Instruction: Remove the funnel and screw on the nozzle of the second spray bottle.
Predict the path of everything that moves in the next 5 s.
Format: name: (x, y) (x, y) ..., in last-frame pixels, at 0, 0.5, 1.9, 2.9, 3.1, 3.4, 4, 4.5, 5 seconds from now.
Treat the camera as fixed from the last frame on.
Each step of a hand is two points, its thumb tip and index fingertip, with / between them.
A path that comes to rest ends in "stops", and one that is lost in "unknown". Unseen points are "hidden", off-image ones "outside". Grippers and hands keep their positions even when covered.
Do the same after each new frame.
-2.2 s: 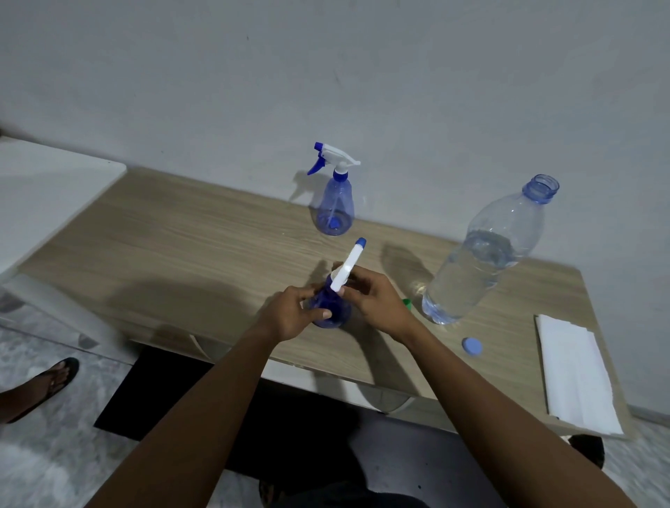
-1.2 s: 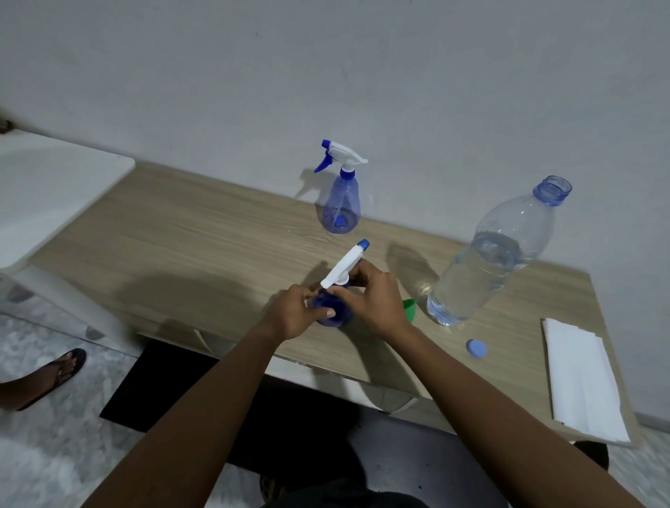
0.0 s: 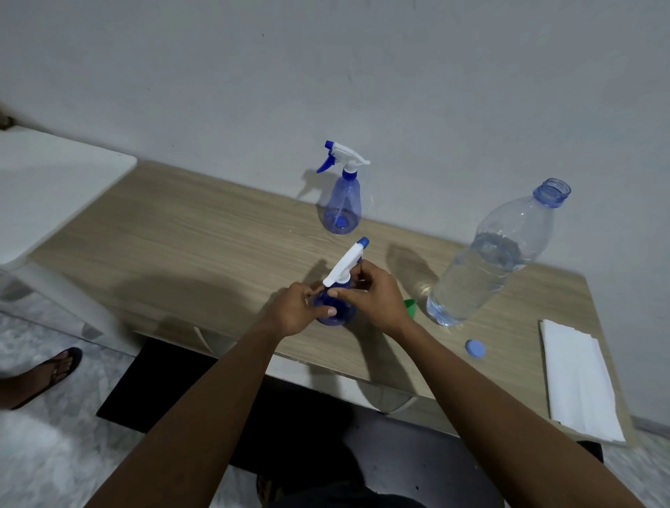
round dark blue spray bottle: (336, 299) (336, 300) (334, 297) (339, 300) (340, 298) (342, 300) (341, 319) (334, 329) (337, 325)
left hand: (334, 313)/(333, 299) (334, 313)/(330, 298) (334, 312)/(333, 287) (337, 317)/(338, 291) (336, 319)/(341, 292) (334, 311)/(340, 290) (332, 325)/(338, 319) (325, 334)/(328, 332) (328, 328)/(329, 327)
right hand: (330, 294)/(343, 279) (341, 290)/(340, 276) (340, 286)/(338, 274) (342, 290)/(342, 277) (349, 283)/(365, 265) (350, 274)/(361, 256) (345, 276)/(346, 276) (336, 282)/(337, 292) (340, 279)/(341, 289)

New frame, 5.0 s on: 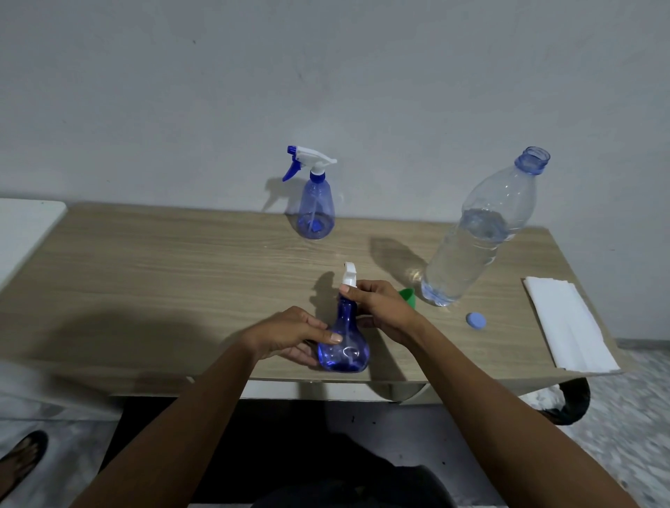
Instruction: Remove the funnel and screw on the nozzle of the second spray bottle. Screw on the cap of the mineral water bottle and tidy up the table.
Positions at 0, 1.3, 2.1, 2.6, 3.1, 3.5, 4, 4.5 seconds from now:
round dark blue spray bottle: (345, 335) (370, 221) (367, 207) (396, 212) stops
large clear water bottle: (481, 230) (481, 230) (481, 230) (481, 230) (481, 230) (481, 230) (483, 228) (497, 239)
light blue bottle cap: (475, 319) (475, 319) (475, 319) (475, 319) (475, 319) (477, 321) (507, 262) (523, 152)
left hand: (339, 341)/(337, 338) (362, 252)/(357, 233) (354, 244)/(352, 224) (408, 274)/(404, 264) (387, 300)/(382, 293) (448, 283)/(422, 261) (502, 269)/(469, 238) (530, 213)/(484, 173)
right hand: (338, 288)/(338, 296) (372, 219)/(376, 207) (365, 218)/(381, 203) (434, 294)/(433, 284) (423, 299)/(418, 299) (472, 316)/(478, 305) (518, 268)/(518, 253) (548, 157)/(531, 137)

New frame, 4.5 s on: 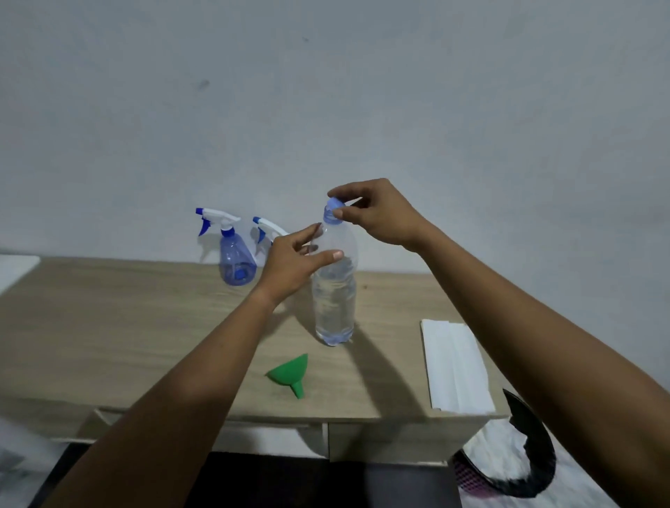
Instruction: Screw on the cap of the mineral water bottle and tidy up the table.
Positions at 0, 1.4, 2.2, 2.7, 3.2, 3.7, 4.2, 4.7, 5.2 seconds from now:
large clear water bottle: (334, 278) (331, 279) (330, 279) (330, 277) (333, 271) (334, 269) (343, 256) (351, 222) (350, 218)
light blue bottle cap: (334, 207) (330, 209) (330, 211) (334, 214) (336, 213) (336, 212) (346, 202) (355, 171) (352, 167)
green funnel: (291, 374) (291, 374) (291, 374) (291, 374) (296, 372) (298, 364) (295, 307) (318, 280) (317, 277)
left hand: (341, 254)/(320, 224) (339, 255)/(322, 226) (339, 255)/(322, 225) (303, 331)/(298, 304) (273, 378)/(306, 346) (282, 369)/(304, 344) (302, 313)/(287, 298) (323, 283)/(308, 279) (324, 283)/(309, 276)
right hand: (337, 211)/(331, 196) (319, 218)/(342, 215) (319, 215)/(347, 213) (318, 279)/(343, 251) (314, 300)/(342, 271) (316, 302)/(345, 274) (324, 292)/(352, 258) (336, 257)/(360, 231) (335, 261)/(365, 231)

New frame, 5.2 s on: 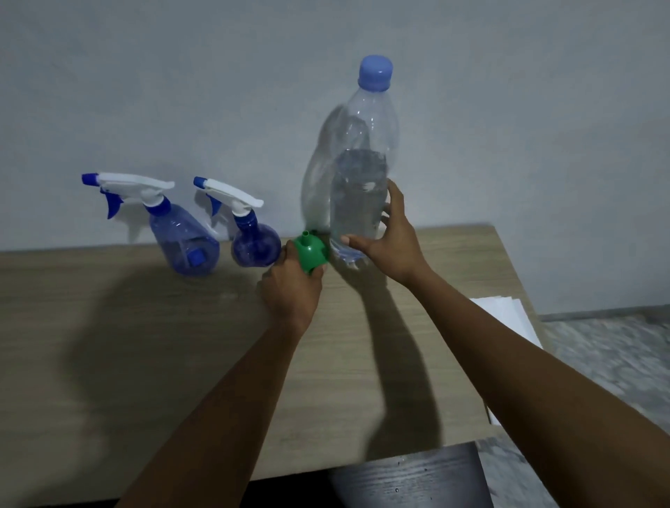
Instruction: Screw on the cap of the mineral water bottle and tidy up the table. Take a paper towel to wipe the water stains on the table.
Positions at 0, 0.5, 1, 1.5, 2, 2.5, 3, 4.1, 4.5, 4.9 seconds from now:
white paper towel sheet: hidden hidden (531, 357) (532, 356) (535, 352) (546, 354) (554, 359) (434, 355) (227, 340) (201, 320)
left hand: (323, 263)/(299, 254) (451, 375)/(442, 344) (511, 414)/(487, 366) (506, 410)/(484, 363) (525, 405)/(500, 360) (523, 412)/(507, 371) (519, 408)/(505, 357) (387, 392)/(376, 368) (174, 394)/(160, 353) (158, 394)/(143, 347)
right hand: (342, 238)/(381, 182) (499, 358)/(504, 340) (533, 393)/(529, 385) (521, 386)/(524, 395) (580, 376)/(571, 355) (580, 359)/(572, 350) (609, 357)/(593, 354) (456, 312)/(446, 310) (226, 310)/(218, 303) (163, 306)/(158, 312)

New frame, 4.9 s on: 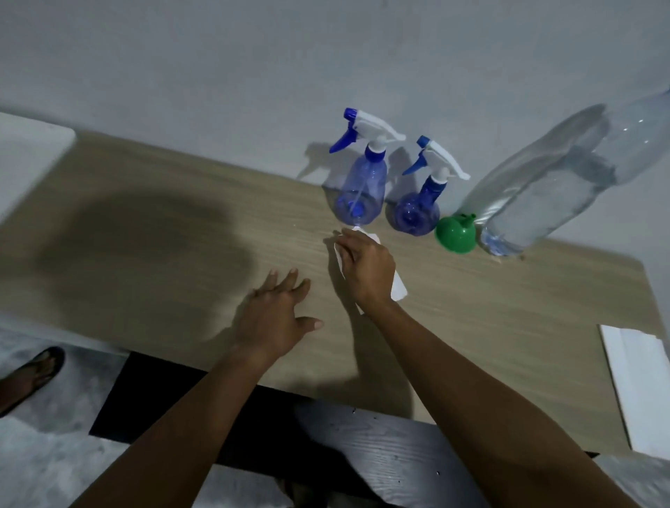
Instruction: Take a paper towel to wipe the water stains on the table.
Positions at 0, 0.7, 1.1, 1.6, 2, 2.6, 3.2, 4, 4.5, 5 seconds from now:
white paper towel sheet: (368, 268) (343, 246) (310, 244) (348, 264) (384, 250) (399, 274) (460, 255) (466, 271) (468, 272) (456, 323)
left hand: (322, 320)/(308, 275) (323, 317)/(307, 275) (321, 318)/(297, 271) (326, 329)/(298, 281) (367, 346)/(342, 282) (370, 349)/(342, 283) (410, 347)/(388, 286) stops
right hand: (342, 246)/(335, 250) (331, 270)/(337, 243) (304, 270)/(297, 246) (358, 283)/(346, 268) (369, 272)/(375, 247) (400, 295)/(392, 277) (480, 269)/(463, 273) (453, 293)/(459, 266) (453, 288)/(454, 266) (447, 350)/(438, 323)

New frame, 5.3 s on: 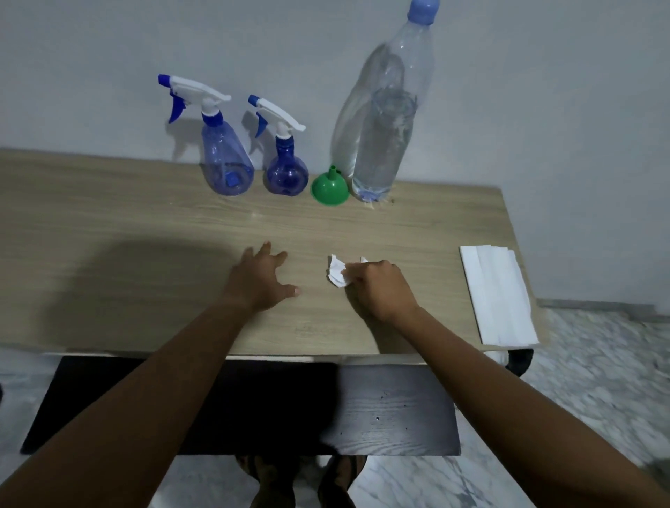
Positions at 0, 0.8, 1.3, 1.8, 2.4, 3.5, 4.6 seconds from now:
white paper towel sheet: (342, 270) (407, 215) (364, 250) (262, 281) (243, 298) (228, 307) (287, 216)
left hand: (300, 290)/(282, 248) (349, 294)/(337, 238) (337, 299)/(321, 251) (228, 336)/(205, 283) (216, 344)/(198, 283) (197, 334)/(184, 283) (258, 296)/(241, 248)
right hand: (358, 281)/(353, 284) (393, 232)/(398, 218) (366, 273)/(355, 258) (280, 289)/(271, 288) (249, 328)/(241, 315) (230, 324)/(236, 300) (277, 235)/(292, 213)

